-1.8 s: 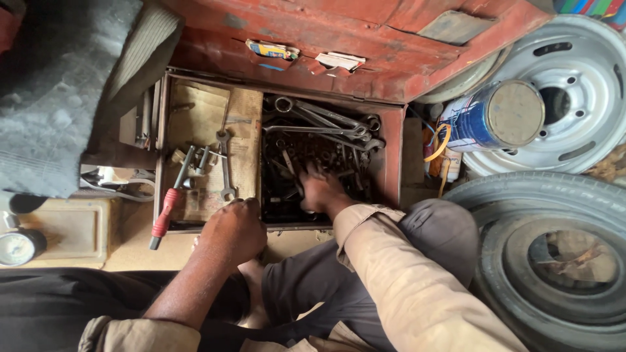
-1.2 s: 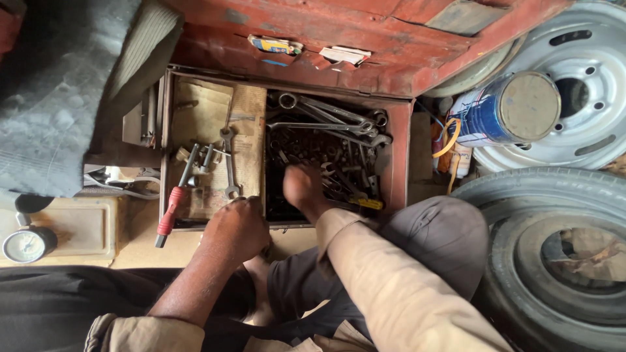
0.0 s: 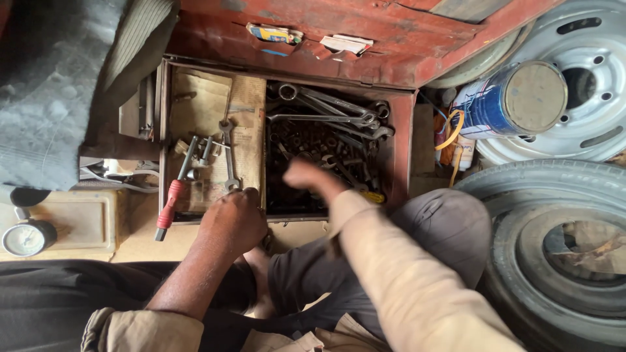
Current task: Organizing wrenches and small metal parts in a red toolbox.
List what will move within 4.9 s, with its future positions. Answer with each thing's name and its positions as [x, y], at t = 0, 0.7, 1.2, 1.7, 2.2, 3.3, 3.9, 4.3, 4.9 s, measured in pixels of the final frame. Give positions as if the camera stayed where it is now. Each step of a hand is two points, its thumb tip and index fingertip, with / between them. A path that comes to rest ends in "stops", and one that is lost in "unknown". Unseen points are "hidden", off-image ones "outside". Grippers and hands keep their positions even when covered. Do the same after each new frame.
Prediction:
short silver bolt: hidden hidden hidden hidden [287, 193] [266, 188] [287, 214] [271, 233] [266, 235]
small steel nut: hidden hidden hidden hidden [278, 188] [247, 187] [255, 227] stops
large open-end wrench: hidden [300, 163] [307, 162] [301, 191] hidden hidden hidden hidden hidden
left hand: [256, 212]/[252, 206] [252, 213]/[248, 206] [251, 213]/[249, 205] [263, 203]/[266, 195] [270, 189]/[287, 177] [234, 195]/[242, 182] [235, 230]/[255, 218] [234, 226]/[250, 222] [245, 229]/[258, 225]
right hand: [290, 175]/[293, 176] [328, 181]/[325, 171] [326, 185]/[322, 157] [338, 164]/[328, 151] [307, 178]/[289, 176] [267, 201]/[259, 181] [293, 224]/[288, 212] [279, 239]/[275, 224] [269, 240]/[266, 226]

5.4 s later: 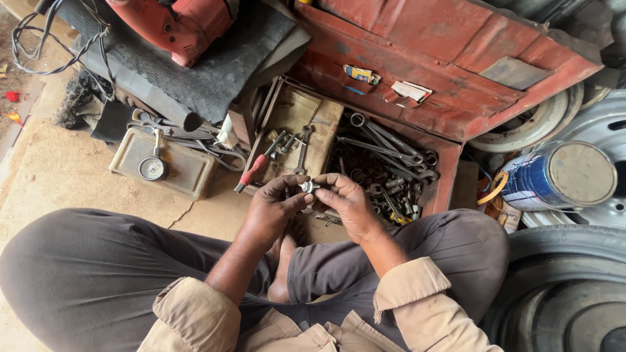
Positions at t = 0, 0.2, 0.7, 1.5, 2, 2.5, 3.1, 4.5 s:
left hand: [308, 197]/[307, 182] [307, 197]/[307, 182] [305, 197]/[305, 184] [298, 192]/[303, 179] [302, 195]/[305, 184] [306, 197]/[306, 186] [303, 185]/[317, 199] [322, 183]/[322, 198]
right hand: [321, 191]/[316, 181] [320, 188]/[313, 189] [316, 194]/[311, 183] [323, 184]/[316, 173] [312, 195]/[310, 184] [315, 195]/[314, 185] [317, 198]/[316, 187] [383, 183]/[387, 175]

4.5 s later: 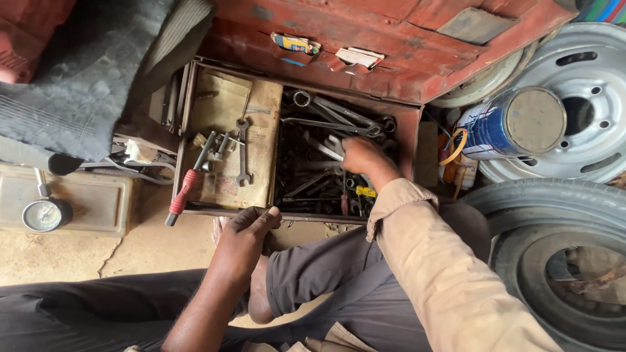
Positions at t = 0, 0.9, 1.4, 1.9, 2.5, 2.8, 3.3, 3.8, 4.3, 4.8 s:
small ridged metal gear: hidden hidden hidden hidden hidden hidden [303, 160] [316, 186] [322, 217] [407, 135]
left hand: [273, 209]/[278, 226] [270, 209]/[273, 225] [312, 279]/[318, 274] unknown
right hand: [344, 166]/[347, 154] [318, 174]/[310, 165] [314, 161]/[314, 156] [299, 161]/[296, 145] [323, 140]/[325, 132] [322, 139]/[318, 129] [313, 170]/[300, 157] [325, 196]/[318, 178] [326, 231]/[325, 213] [402, 144]/[406, 123]

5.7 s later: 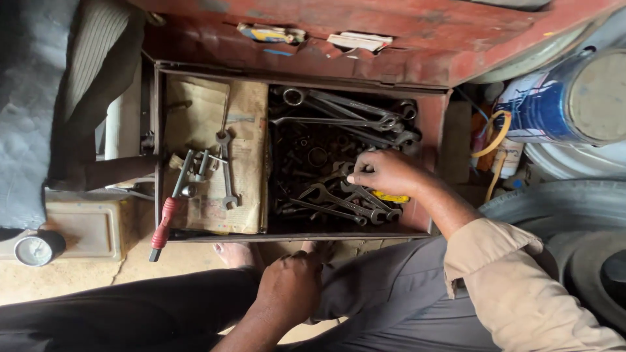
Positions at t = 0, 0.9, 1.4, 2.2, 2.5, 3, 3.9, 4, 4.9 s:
left hand: [313, 270]/[314, 267] [316, 283]/[318, 278] [309, 285]/[312, 278] [308, 284]/[309, 277] [308, 284]/[308, 275] [306, 291]/[307, 275] [306, 285]/[308, 273] [306, 285]/[308, 272] [311, 303]/[307, 274]
right hand: [351, 180]/[359, 174] [328, 215]/[330, 155] [325, 198]/[329, 144] [325, 204]/[322, 187] [337, 215]/[331, 204] [339, 179]/[336, 173] [345, 144]/[345, 134] [346, 145]/[346, 139] [330, 164]/[322, 158]

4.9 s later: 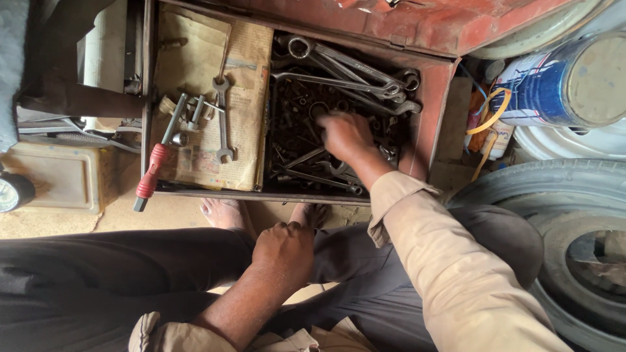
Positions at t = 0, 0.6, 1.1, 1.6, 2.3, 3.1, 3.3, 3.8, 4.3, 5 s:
slim open-end wrench: [308, 155] [308, 155] [308, 155] [300, 151] [316, 144] [318, 165] [321, 167] [319, 149] stops
left hand: [303, 268]/[299, 241] [301, 249]/[301, 240] [303, 252]/[301, 238] [304, 258]/[301, 240] [299, 250]/[300, 240] [302, 254]/[303, 239] [303, 254]/[304, 239] [301, 248]/[304, 237] [302, 248]/[304, 238] [303, 255]/[301, 238]
right hand: [327, 129]/[320, 122] [333, 156]/[340, 102] [347, 114]/[357, 113] [318, 146]/[316, 136] [357, 123]/[357, 110] [354, 186]/[333, 164] [363, 190]/[337, 167] [369, 140]/[360, 133] [351, 133]/[345, 120] [349, 141]/[333, 127]

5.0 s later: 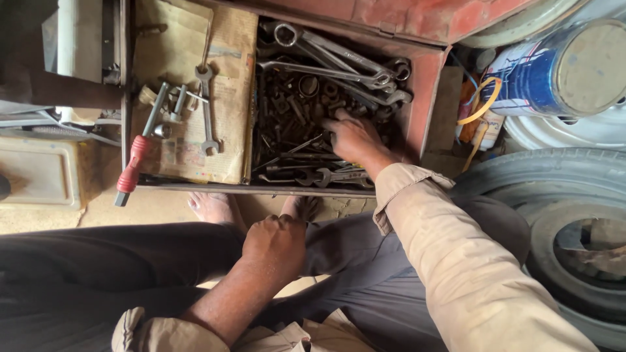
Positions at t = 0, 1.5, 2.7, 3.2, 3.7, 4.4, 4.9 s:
left hand: [292, 250]/[290, 234] [291, 255]/[287, 235] [289, 246]/[288, 235] [290, 252]/[285, 235] [288, 239]/[286, 234] [289, 242]/[285, 237] [295, 157]/[296, 164]
right hand: [337, 137]/[321, 123] [345, 145]/[352, 137] [341, 130]/[337, 119] [335, 106]/[336, 104] [339, 93]/[327, 88] [282, 98]/[284, 87] [311, 128]/[306, 114]

